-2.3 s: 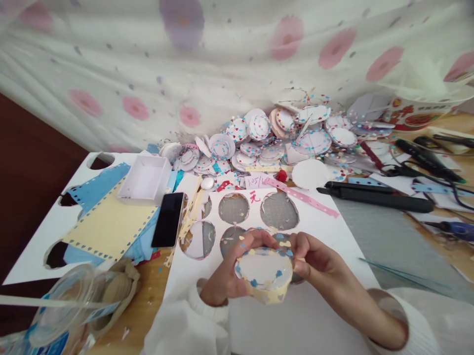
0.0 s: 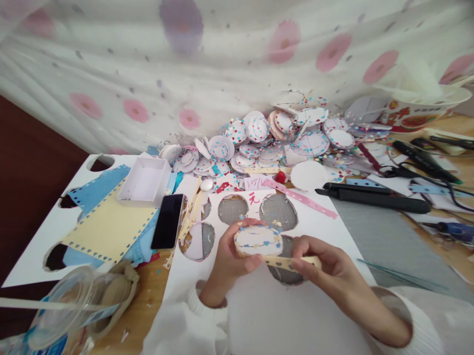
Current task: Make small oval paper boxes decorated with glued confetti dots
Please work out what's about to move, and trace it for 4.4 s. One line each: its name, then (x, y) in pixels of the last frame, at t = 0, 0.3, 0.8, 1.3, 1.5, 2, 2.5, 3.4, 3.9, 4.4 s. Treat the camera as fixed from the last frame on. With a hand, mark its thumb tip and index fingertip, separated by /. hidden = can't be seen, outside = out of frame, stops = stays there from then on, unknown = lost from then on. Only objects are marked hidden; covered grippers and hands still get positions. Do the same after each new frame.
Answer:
oval paper box with confetti dots: (258, 242) (260, 244) (263, 250) (262, 250) (263, 250) (271, 237) (271, 237) (269, 235) (262, 234) (264, 240)
yellow paper strip with heart cutouts: (284, 262) (284, 262) (290, 265) (289, 266) (290, 263) (298, 253) (295, 254) (294, 255) (282, 254) (282, 258)
left hand: (265, 259)/(256, 224) (267, 263)/(260, 227) (272, 273)/(267, 231) (269, 272)/(265, 224) (268, 286)/(260, 222) (270, 265)/(252, 216) (273, 261)/(256, 218) (278, 262)/(252, 217) (269, 257)/(246, 222) (272, 264)/(252, 225)
right hand: (290, 257)/(298, 270) (289, 254)/(297, 265) (286, 258)/(297, 265) (284, 261)/(295, 265) (287, 256)/(290, 247) (290, 254)/(297, 245) (286, 255)/(297, 250) (284, 257)/(292, 254) (290, 249)/(291, 249) (288, 251)/(300, 259)

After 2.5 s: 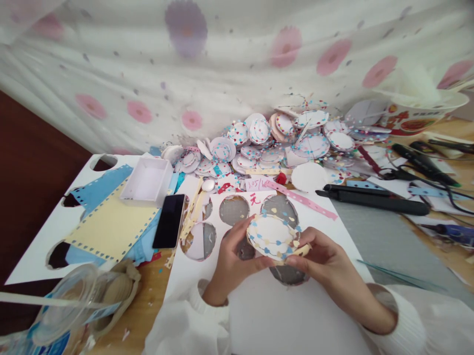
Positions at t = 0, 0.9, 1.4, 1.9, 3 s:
yellow paper strip with heart cutouts: (296, 253) (295, 255) (283, 254) (282, 258) (281, 270)
left hand: (274, 261)/(257, 219) (279, 261)/(253, 217) (270, 257)/(247, 222) (273, 263)/(254, 225) (284, 274)/(267, 249)
right hand: (287, 255)/(298, 250) (285, 257)/(293, 254) (291, 248)/(292, 249) (289, 251)/(301, 258) (293, 256)/(287, 254)

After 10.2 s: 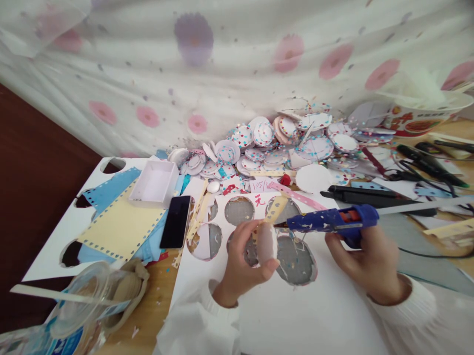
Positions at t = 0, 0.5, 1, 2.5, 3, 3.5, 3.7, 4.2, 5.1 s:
oval paper box with confetti dots: (267, 245) (266, 243) (264, 242) (262, 239) (259, 240) (260, 246) (264, 249) (275, 252) (276, 254)
yellow paper strip with heart cutouts: (274, 212) (272, 210) (267, 208) (263, 206) (251, 204) (243, 207) (242, 210) (250, 214) (242, 229)
blue hot glue gun: (335, 221) (338, 223) (341, 233) (333, 218) (378, 221) (452, 226) stops
left hand: (278, 262)/(262, 223) (278, 261)/(261, 223) (277, 258)/(259, 223) (273, 256)/(258, 222) (257, 253)/(261, 222) (245, 256)/(264, 223) (252, 261)/(266, 224) (261, 273)/(280, 233) (242, 231)/(248, 231)
right hand: (332, 229)/(342, 231) (332, 231)/(345, 235) (330, 236)/(345, 242) (316, 229)/(339, 233) unknown

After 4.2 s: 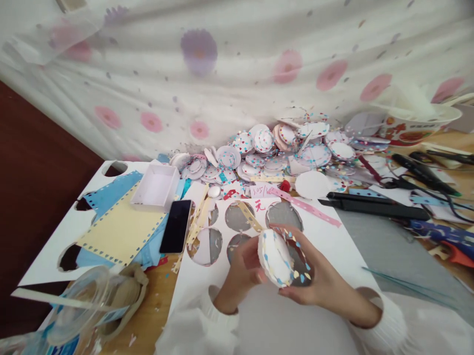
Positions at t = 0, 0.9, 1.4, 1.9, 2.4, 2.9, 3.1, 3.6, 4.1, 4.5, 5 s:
oval paper box with confetti dots: (276, 257) (277, 259) (278, 256) (281, 252) stops
yellow paper strip with heart cutouts: (251, 219) (243, 234) (248, 236) (252, 237) (257, 239) (258, 241) (258, 241) (259, 244) (262, 249) stops
left hand: (263, 278)/(281, 238) (243, 236)/(249, 236) (250, 240)/(256, 237) (252, 239)/(261, 236) (253, 241)/(264, 232) (254, 243)/(264, 231) (255, 244)/(265, 231) (252, 246)/(265, 231) (261, 247)/(264, 233) stops
right hand: (279, 289)/(276, 229) (288, 292)/(273, 236) (283, 281)/(277, 233) (283, 276)/(280, 229) (283, 270)/(281, 226) (286, 268)/(281, 227) (285, 268)/(280, 227) (284, 267)/(281, 227) (283, 271)/(283, 228) stops

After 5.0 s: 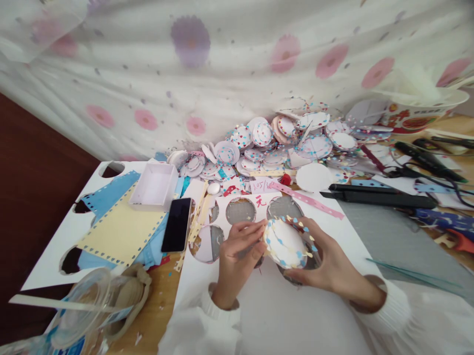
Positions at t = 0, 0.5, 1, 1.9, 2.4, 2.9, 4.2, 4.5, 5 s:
yellow paper strip with heart cutouts: (265, 246) (265, 245) (266, 243) (264, 257) (266, 259) (269, 256) (265, 254) (263, 247) (260, 244)
left hand: (265, 245)/(268, 230) (261, 241)/(268, 228) (260, 246)/(270, 232) (263, 246)/(267, 226) (262, 247)/(261, 224) (263, 248)/(268, 234) (265, 251)/(263, 235) (268, 252)/(263, 234) (267, 257)/(258, 224)
right hand: (283, 265)/(285, 222) (285, 264)/(285, 222) (286, 262)/(285, 223) (287, 277)/(281, 226) (290, 277)/(282, 228) (290, 278)/(283, 229) (285, 275)/(282, 227) (284, 272)/(280, 226) (288, 275)/(285, 220)

